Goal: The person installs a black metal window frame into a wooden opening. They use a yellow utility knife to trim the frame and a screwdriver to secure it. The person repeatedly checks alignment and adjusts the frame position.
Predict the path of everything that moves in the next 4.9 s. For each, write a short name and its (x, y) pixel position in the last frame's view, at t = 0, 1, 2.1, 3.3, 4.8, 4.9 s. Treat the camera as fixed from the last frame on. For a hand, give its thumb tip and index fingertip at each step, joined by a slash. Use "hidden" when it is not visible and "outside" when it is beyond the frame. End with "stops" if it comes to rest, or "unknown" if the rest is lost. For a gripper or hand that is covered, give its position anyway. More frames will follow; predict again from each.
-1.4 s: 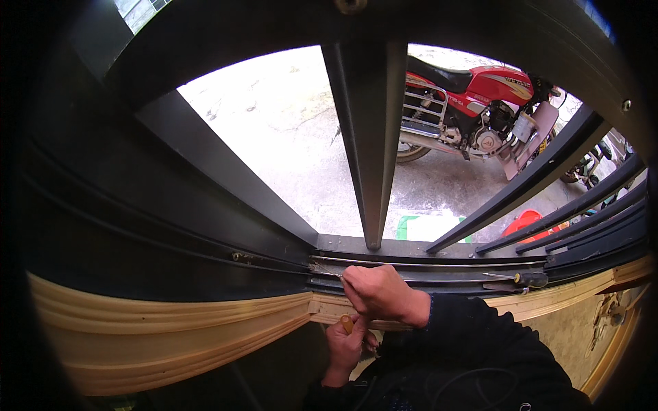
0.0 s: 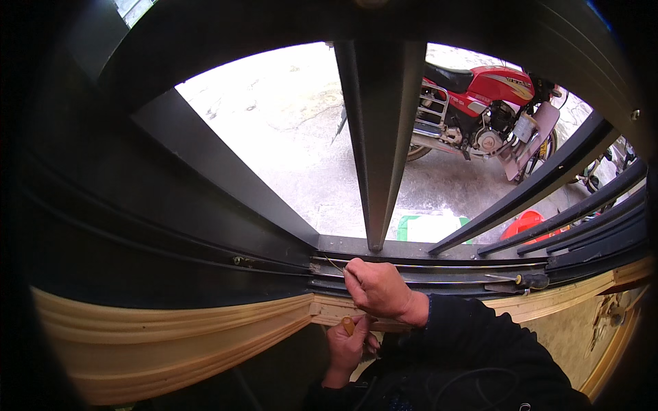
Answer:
thin metal pick: (336, 266) (332, 260) (333, 268) (382, 314) (338, 255) (338, 255)
left hand: (365, 317)/(374, 319) (365, 317)/(374, 319) (363, 319)/(372, 321) (360, 327)/(357, 322) (353, 314)/(351, 311) (353, 314)/(351, 310)
right hand: (344, 276)/(352, 276) (347, 268)/(352, 269) (355, 281)/(357, 278) (392, 303)/(399, 301) (357, 260)/(360, 264) (360, 262)/(364, 265)

